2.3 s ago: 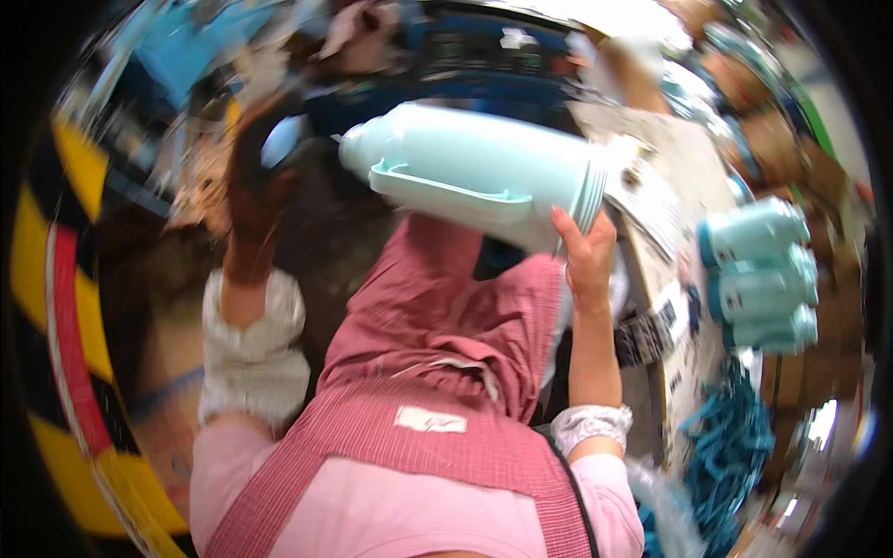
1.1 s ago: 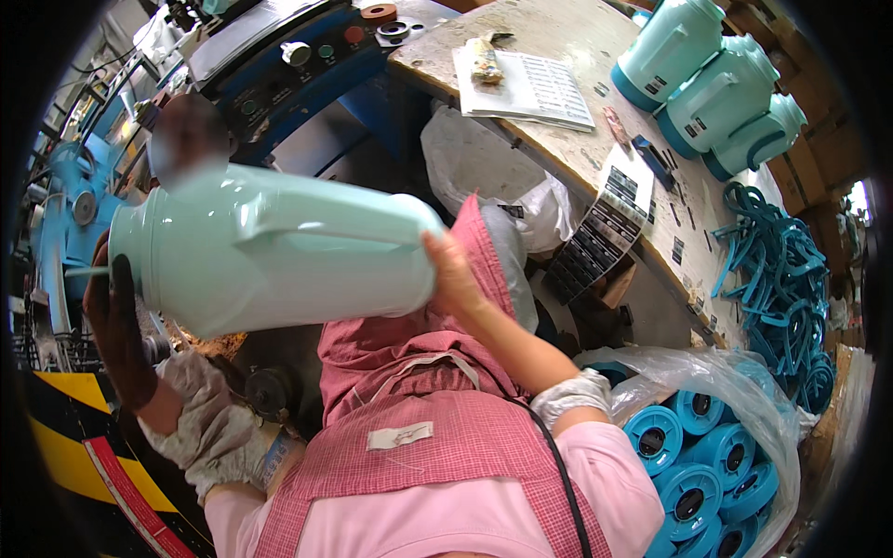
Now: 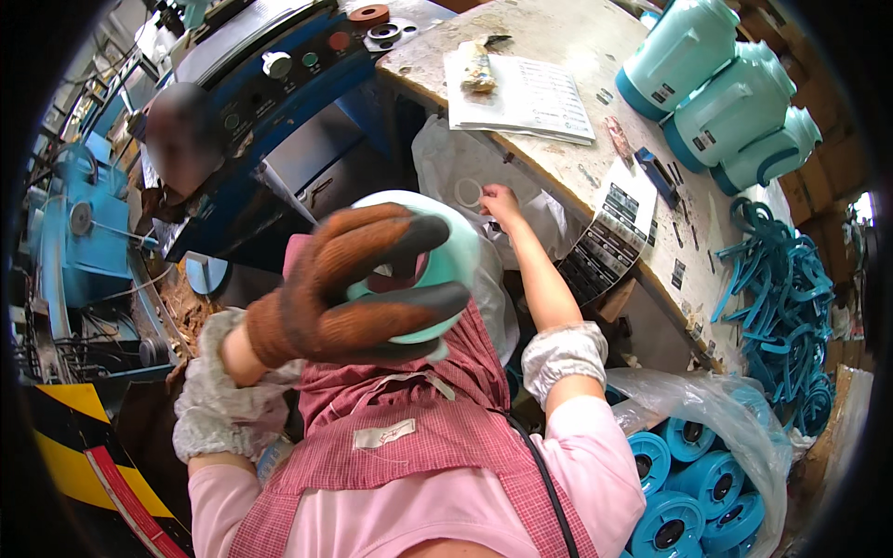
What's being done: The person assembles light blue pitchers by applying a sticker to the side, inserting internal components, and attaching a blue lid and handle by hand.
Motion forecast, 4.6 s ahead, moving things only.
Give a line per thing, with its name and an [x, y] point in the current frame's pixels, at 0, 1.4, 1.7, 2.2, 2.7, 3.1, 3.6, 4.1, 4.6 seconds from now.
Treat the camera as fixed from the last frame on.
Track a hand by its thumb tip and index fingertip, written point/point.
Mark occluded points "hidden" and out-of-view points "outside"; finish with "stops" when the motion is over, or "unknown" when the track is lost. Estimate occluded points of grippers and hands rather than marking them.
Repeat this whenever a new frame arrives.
light blue pitcher: [405, 265] [414, 267] [375, 201] [400, 286] [393, 288] [389, 290] [377, 289] [385, 284] [405, 277]
white sealing ring: [470, 193] [473, 326] hidden hidden hidden hidden hidden hidden hidden
small black label sticker: hidden hidden hidden hidden [607, 255] [415, 370] [416, 381] hidden hidden
small blade with wrapped handle: [618, 139] [618, 139] [618, 139] [618, 139] [618, 139] [618, 139] [618, 139] [624, 140] [535, 78]
left hand: [428, 329]/[452, 293] [483, 351]/[486, 251] [347, 113]/[335, 9] [367, 159]/[386, 148] [359, 164]/[370, 155] [348, 169]/[364, 166] [343, 192]/[362, 194] [396, 146]/[376, 147] [477, 137]/[497, 115]
right hand: [476, 199]/[476, 195] [485, 335]/[465, 326] [636, 209]/[649, 192] [641, 201]/[647, 199] [587, 244]/[592, 245] [417, 361]/[417, 323] [459, 276]/[465, 252] [628, 147]/[621, 133] [525, 88]/[530, 76]

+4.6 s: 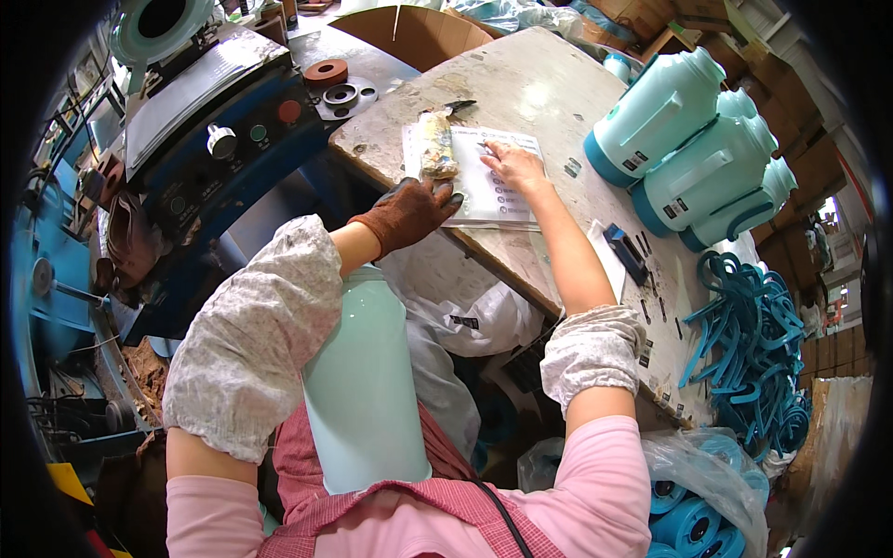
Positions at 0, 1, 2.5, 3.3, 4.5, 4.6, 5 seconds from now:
light blue pitcher: [363, 384] [362, 381] [358, 372] [354, 386] [369, 305] [413, 145] hidden
light blue pitcher with yellow print: [160, 25] hidden hidden hidden [143, 27] [180, 7] [381, 376]
small blade with wrapped handle: [491, 151] [503, 142] [469, 132] [397, 406] [570, 233] stops
clear logo sticker: hidden hidden [442, 121] [350, 385] hidden hidden hidden
left hand: [429, 227]/[450, 200] [330, 302]/[348, 248] [305, 431]/[314, 354] [310, 445]/[323, 367] [137, 65]/[145, 45] [166, 53]/[161, 52] [400, 503]/[402, 488]
right hand: [480, 160]/[485, 144] [507, 152]/[492, 136] [470, 151]/[454, 120] [384, 428]/[367, 392] [558, 241]/[514, 118] [611, 189]/[624, 91] [295, 64]/outside

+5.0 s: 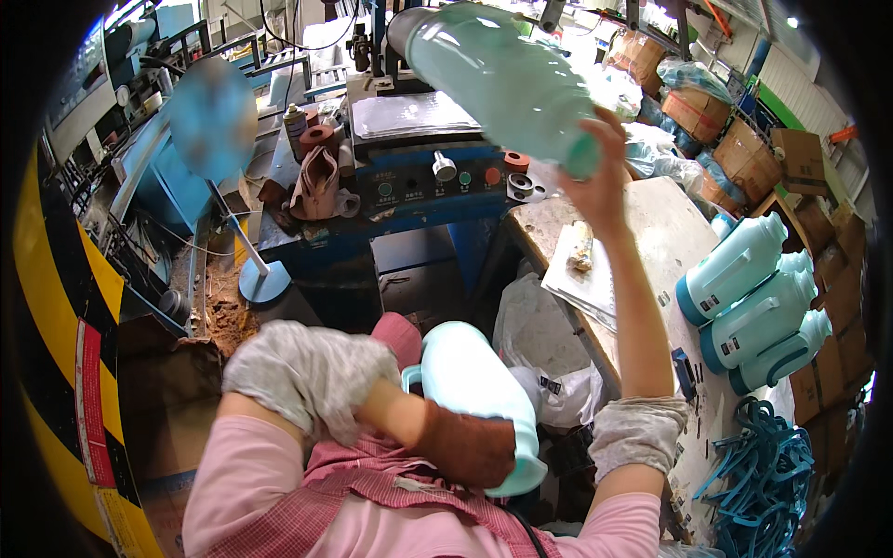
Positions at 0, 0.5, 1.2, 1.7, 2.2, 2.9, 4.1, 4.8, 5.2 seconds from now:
light blue pitcher: [500, 81] [421, 45] [438, 50] [451, 54] stops
light blue pitcher with yellow print: [474, 398] [473, 407] [441, 394] [493, 383] [492, 380] [508, 385] [492, 372] [469, 395] [480, 395]
round blue screw-on lid: hidden hidden outside outside [624, 549] [545, 294] [521, 315] [480, 287] [445, 283]
left hand: [473, 471]/[483, 458] [453, 229]/[464, 206] [432, 300]/[440, 295] [520, 285]/[511, 288] [497, 281]/[504, 297] [480, 351]/[536, 253] [490, 345]/[522, 286] [472, 313]/[481, 263] [416, 311]/[420, 258]
right hand: [564, 161]/[578, 119] [454, 83]/[440, 46] outside outside [663, 543]/[673, 527] [619, 338]/[604, 319] [509, 351]/[549, 301] [503, 280]/[500, 275] [493, 282]/[473, 274]

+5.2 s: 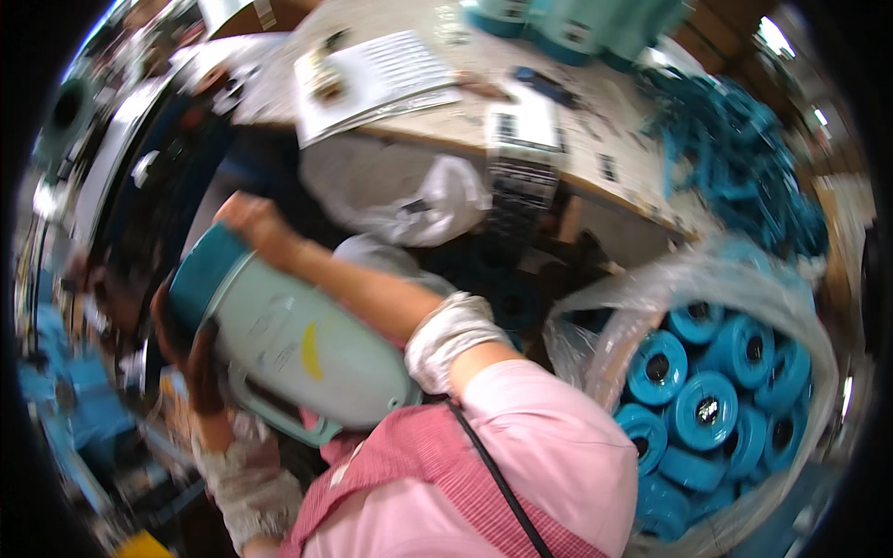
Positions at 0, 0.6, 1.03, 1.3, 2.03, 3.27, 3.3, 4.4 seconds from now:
light blue pitcher with yellow print: [300, 342] [346, 276] [352, 358] [358, 367] [358, 367] [339, 415] [324, 417] outside
light blue pitcher: hidden hidden hidden hidden [336, 525] [336, 525] [336, 525] [204, 455]
round blue screw-on lid: [207, 268] [301, 158] [379, 242] hidden hidden hidden hidden [496, 24]
blue U-shaped handle: hidden hidden [696, 138] [711, 119] [504, 87] [326, 98] [314, 83] hidden
left hand: [207, 325]/[173, 279] [270, 317]/[264, 306] [303, 282]/[305, 263] [286, 280]/[296, 243] [293, 185]/[282, 116] [276, 403]/[256, 394] [272, 409]/[251, 406] [200, 489]/[185, 491]
right hand: [235, 216]/[223, 226] [697, 131]/[703, 124] [695, 159]/[692, 164] [726, 151]/[722, 156] [451, 163]/[485, 111] [359, 260]/[334, 258] [349, 258]/[326, 256] outside

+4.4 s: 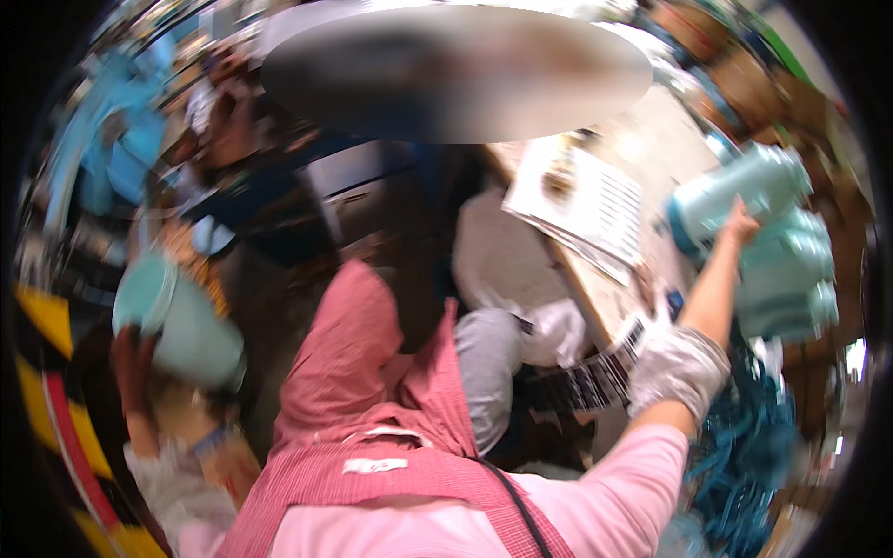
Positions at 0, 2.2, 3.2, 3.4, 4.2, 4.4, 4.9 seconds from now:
light blue pitcher with yellow print: [739, 198] [760, 275] stops
light blue pitcher: [179, 324] [679, 204] [440, 389] [435, 390] [485, 328] [413, 332] [404, 347]
round blue screw-on lid: [679, 223] [707, 288] stops
white sealing ring: hidden hidden [545, 407] [487, 417] hidden hidden hidden
left hand: [147, 339]/[133, 328] outside [494, 439]/[518, 346] [487, 445]/[516, 360] [464, 212]/[479, 95] [420, 153]/[440, 146] [424, 205]/[429, 203]
right hand: [734, 199]/[747, 218] [508, 267]/[511, 265] [527, 428]/[526, 411] [502, 430]/[489, 420] [632, 321]/[647, 311] [638, 304]/[651, 300] [641, 316]/[648, 308]

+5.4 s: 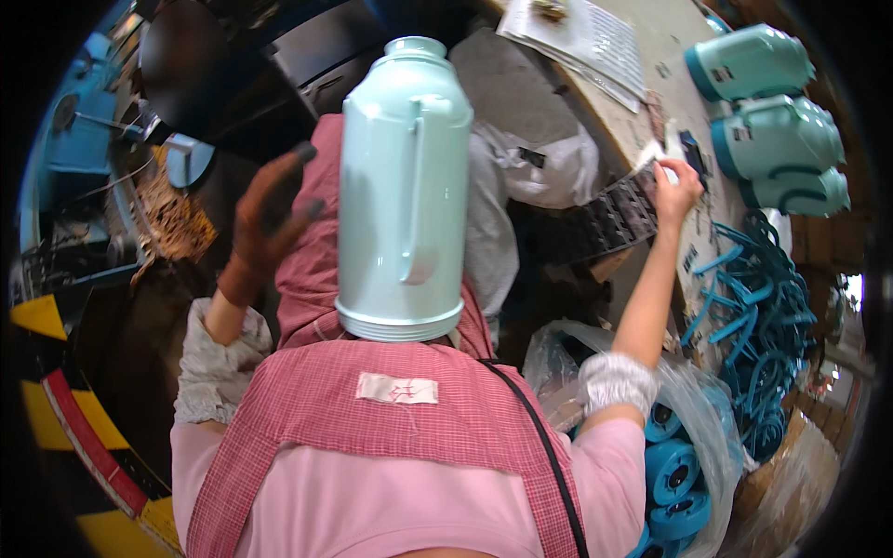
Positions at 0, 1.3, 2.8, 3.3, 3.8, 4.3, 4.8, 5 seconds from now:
light blue pitcher: [405, 195] [384, 175] [425, 151] [405, 138] [427, 150] [427, 150] [399, 154] [397, 154]
small blade with wrapped handle: [656, 117] [653, 94] [618, 97] [621, 83] [600, 88] [603, 58] [434, 160] [437, 162]
clear logo sticker: hidden hidden hidden hidden hidden [589, 48] [401, 159] [407, 154]
left hand: [317, 210]/[302, 154] [377, 10]/[378, 25] [439, 66]/[481, 27] [365, 135]/[393, 82] [554, 99]/[571, 77] [505, 74]/[554, 38] [351, 233]/[374, 115] [354, 231]/[380, 120]
right hand: [656, 164]/[661, 163] [647, 93]/[641, 79] [608, 99]/[617, 89] [613, 92]/[625, 73] [596, 99]/[597, 82] [601, 78]/[598, 49] [433, 208]/[426, 157] [440, 208]/[435, 156]

